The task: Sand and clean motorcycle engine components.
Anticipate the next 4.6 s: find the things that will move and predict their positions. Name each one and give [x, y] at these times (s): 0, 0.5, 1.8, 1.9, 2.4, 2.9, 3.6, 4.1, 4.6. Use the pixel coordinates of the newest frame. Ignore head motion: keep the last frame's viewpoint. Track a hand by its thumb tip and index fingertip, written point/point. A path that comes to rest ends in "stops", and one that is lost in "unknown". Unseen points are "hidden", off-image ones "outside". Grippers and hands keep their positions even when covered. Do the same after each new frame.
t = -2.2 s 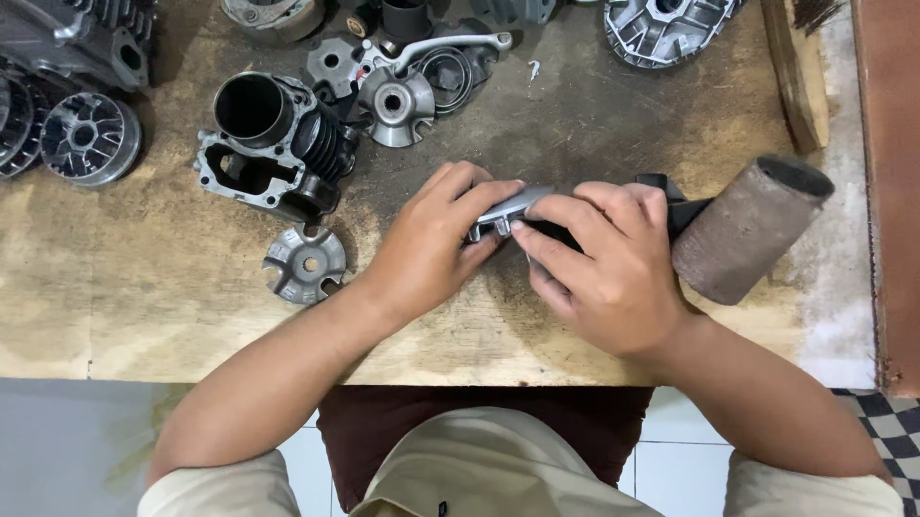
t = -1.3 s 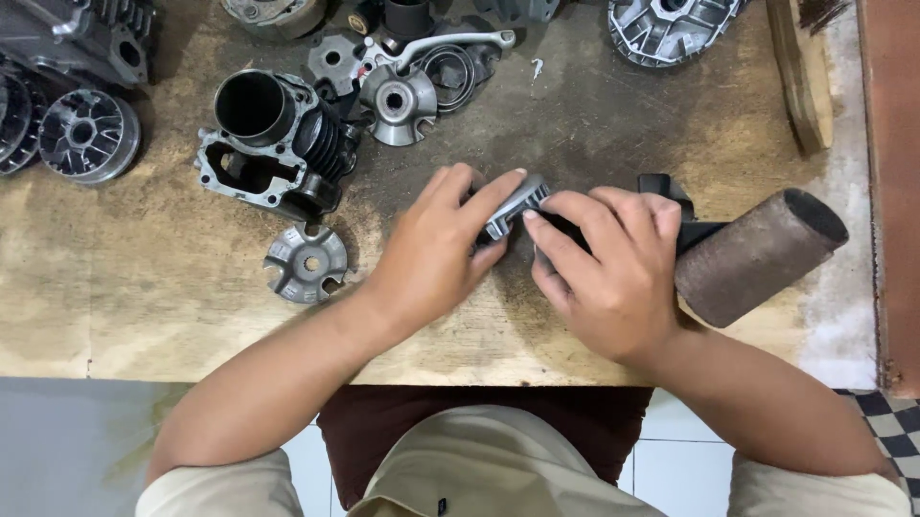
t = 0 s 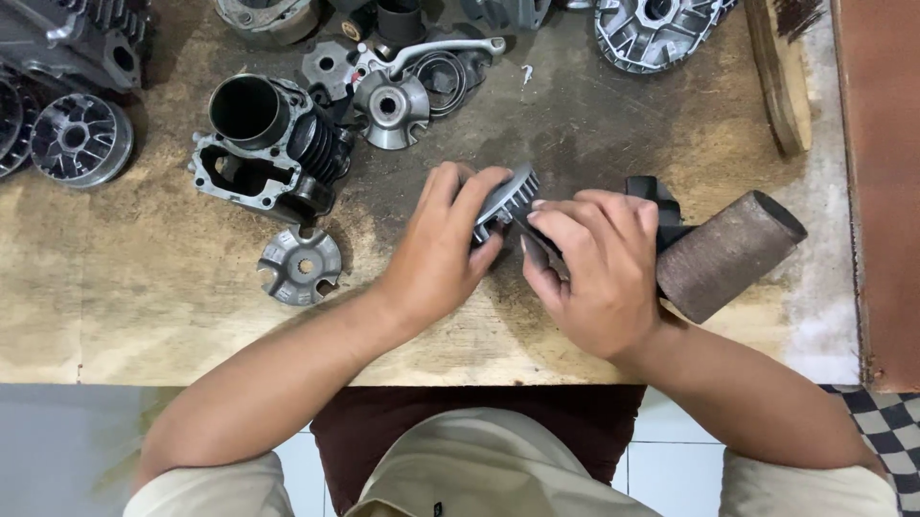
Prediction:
roll of brown sandpaper: [722, 256] [753, 259] [751, 253] [753, 260] [761, 248] [740, 247] [750, 238] [761, 239] [741, 252]
left hand: [489, 237]/[506, 172] [498, 246]/[518, 183] [496, 244]/[510, 183] [496, 244]/[512, 183] [486, 233]/[490, 175] [495, 244]/[508, 171] [487, 225]/[500, 157] [485, 225]/[506, 165] [487, 234]/[523, 161]
right hand: [527, 245]/[537, 212] [546, 258]/[539, 202] [547, 246]/[543, 196] [546, 254]/[543, 198] [555, 250]/[550, 196] [539, 245]/[537, 195] [550, 248]/[545, 205] [554, 230]/[558, 195] [539, 245]/[536, 202]

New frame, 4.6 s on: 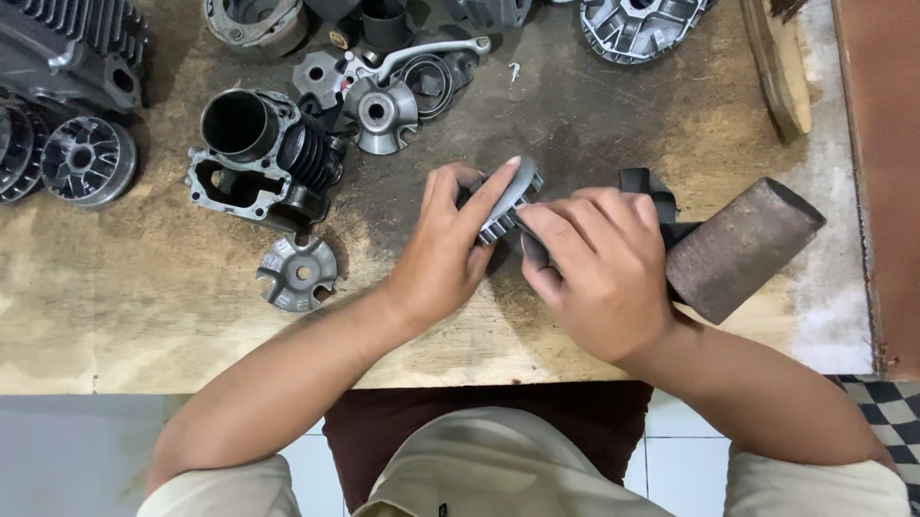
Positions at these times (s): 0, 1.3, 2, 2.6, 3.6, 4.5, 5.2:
finned silver variator pulley: [509, 201] [508, 202] [514, 197] [496, 190] [511, 177] stops
roll of brown sandpaper: [733, 250] [761, 257] [757, 252] [752, 203] [694, 226] [695, 227] [694, 215]
left hand: [483, 239]/[514, 165] [494, 239]/[513, 165] [483, 238]/[517, 174] [493, 226]/[497, 151] [503, 207]/[510, 138] [497, 213]/[507, 137] [496, 218]/[518, 150]
right hand: [532, 248]/[526, 205] [547, 244]/[541, 195] [547, 245]/[523, 197] [561, 184]/[562, 170] [539, 220]/[523, 206] [525, 220]/[507, 208] [528, 225]/[512, 219]

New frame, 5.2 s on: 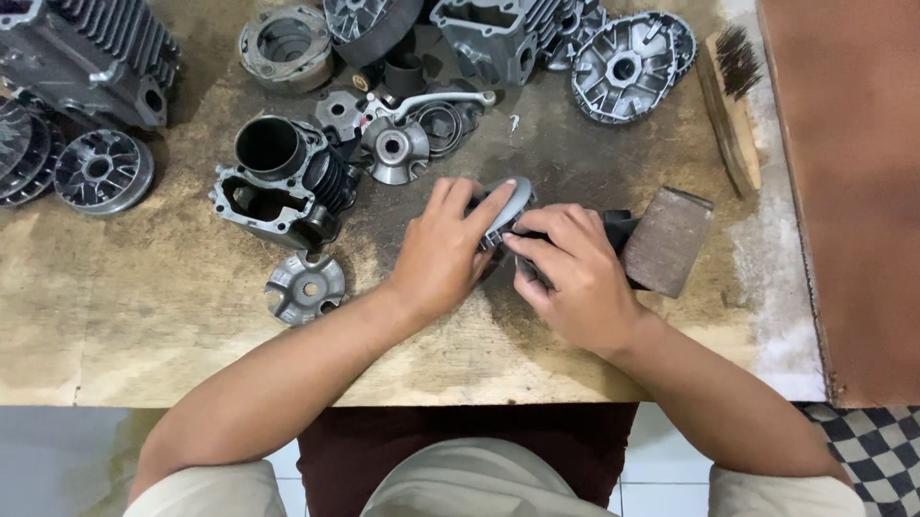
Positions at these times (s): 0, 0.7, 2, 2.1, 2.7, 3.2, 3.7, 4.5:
roll of brown sandpaper: [661, 243] [672, 256] [681, 271] [682, 265] [662, 257] [682, 254] stops
left hand: [486, 249]/[508, 188] [490, 247]/[502, 183] [482, 246]/[504, 187] [482, 253]/[503, 185] [487, 252]/[509, 190] [482, 246]/[501, 183] [489, 249]/[506, 191] [486, 225]/[495, 180]
right hand: [520, 250]/[507, 244] [532, 244]/[520, 236] [543, 254]/[535, 242] [544, 249]/[536, 235] [528, 241]/[521, 227] [541, 240]/[531, 230] [524, 241]/[509, 225] [537, 238]/[518, 227]

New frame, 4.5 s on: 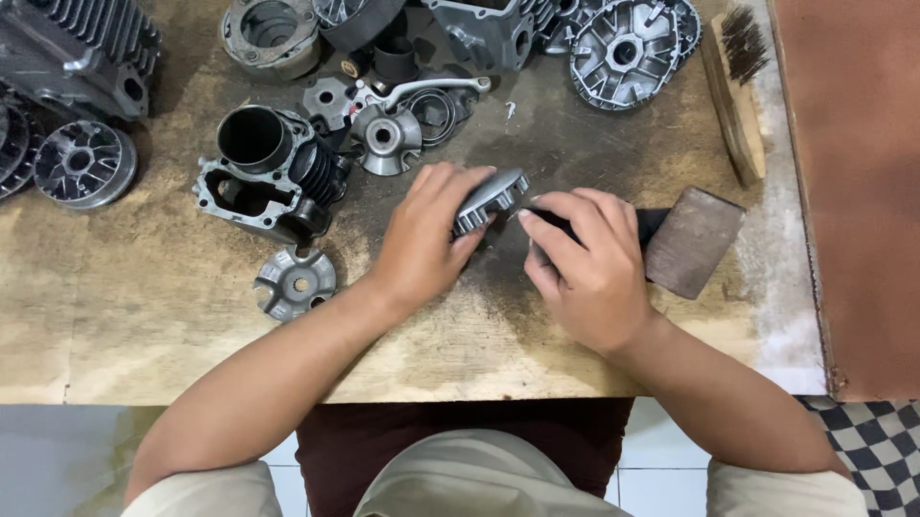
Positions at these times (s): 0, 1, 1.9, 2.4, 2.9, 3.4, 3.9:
finned silver variator pulley: [492, 201] [481, 249] [482, 253] stops
roll of brown sandpaper: [687, 241] [657, 171] [666, 168] [663, 167] [661, 166] [669, 166] [664, 172]
left hand: [486, 215]/[494, 169] [483, 264]/[492, 246] [482, 267]/[500, 241] [483, 267]/[504, 233] [484, 270]/[505, 238] [482, 270]/[490, 246] [482, 270]/[494, 245]
right hand: [538, 229]/[518, 218] [535, 239]/[520, 236] [531, 247]/[524, 237] [526, 245]/[520, 238] [527, 248]/[518, 239] [536, 246]/[529, 236] [533, 257]/[525, 248]

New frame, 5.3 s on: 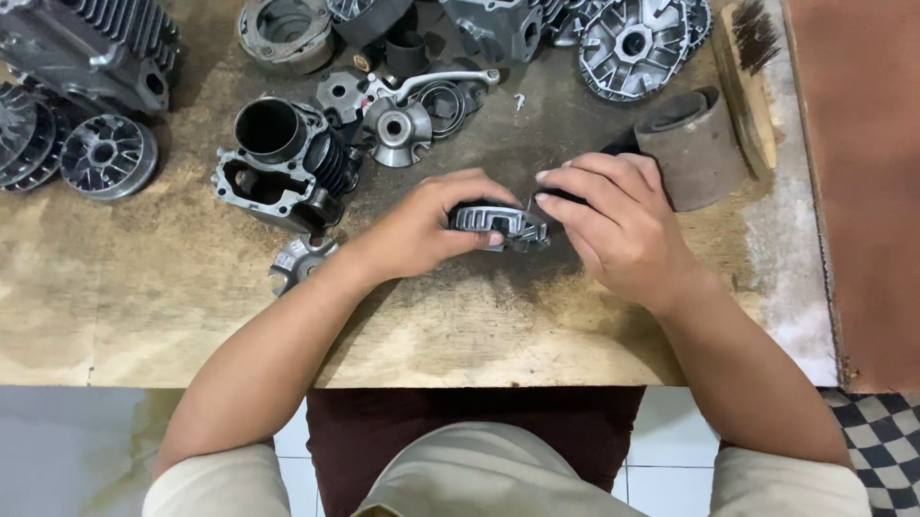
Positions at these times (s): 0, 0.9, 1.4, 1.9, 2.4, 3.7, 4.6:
roll of brown sandpaper: [684, 149] [660, 129] [656, 129] [646, 131] [642, 130] [625, 165] [669, 171]
left hand: [497, 243]/[515, 209] [493, 223]/[500, 211] [484, 222]/[498, 210] [482, 222]/[497, 211] [480, 216]/[494, 208] [472, 236]/[494, 212] [484, 236]/[485, 210]
right hand: [555, 205]/[537, 201] [542, 221]/[525, 218] [539, 228]/[525, 215] [538, 232]/[524, 220] [539, 229]/[523, 217] [539, 246]/[520, 231] [552, 244]/[521, 209]

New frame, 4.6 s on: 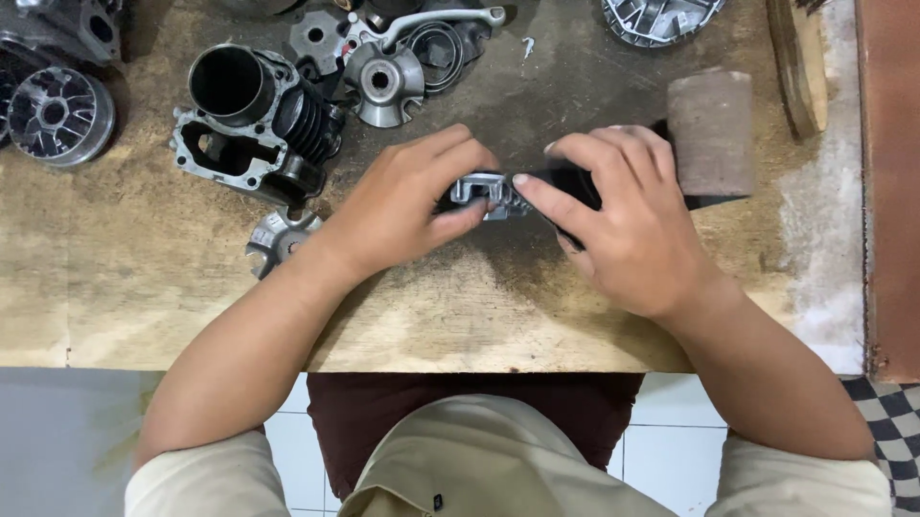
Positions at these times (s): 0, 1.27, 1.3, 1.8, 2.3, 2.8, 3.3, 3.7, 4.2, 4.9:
finned silver variator pulley: [486, 194] [500, 183] [501, 182] [518, 189] [510, 178] [520, 179] [527, 180] [505, 164] stops
roll of brown sandpaper: [704, 136] [779, 156] [774, 157] [773, 187] [789, 178] [729, 204] [715, 223] [731, 212] [698, 184] [716, 194]
left hand: [482, 208]/[484, 179] [493, 194]/[486, 165] [494, 194]/[486, 165] [501, 212]/[495, 176] [503, 193]/[484, 168] [501, 224]/[499, 164] [506, 226]/[507, 164] [492, 191]/[482, 153] [491, 199]/[495, 125] [496, 197]/[505, 127]
right hand: [560, 218]/[526, 179] [563, 227]/[546, 180] [560, 227]/[543, 181] [551, 239]/[540, 187] [564, 217]/[550, 172] [545, 222]/[534, 175] [553, 221]/[548, 181] [586, 207]/[574, 163] [532, 188]/[523, 158] [523, 200]/[508, 180]

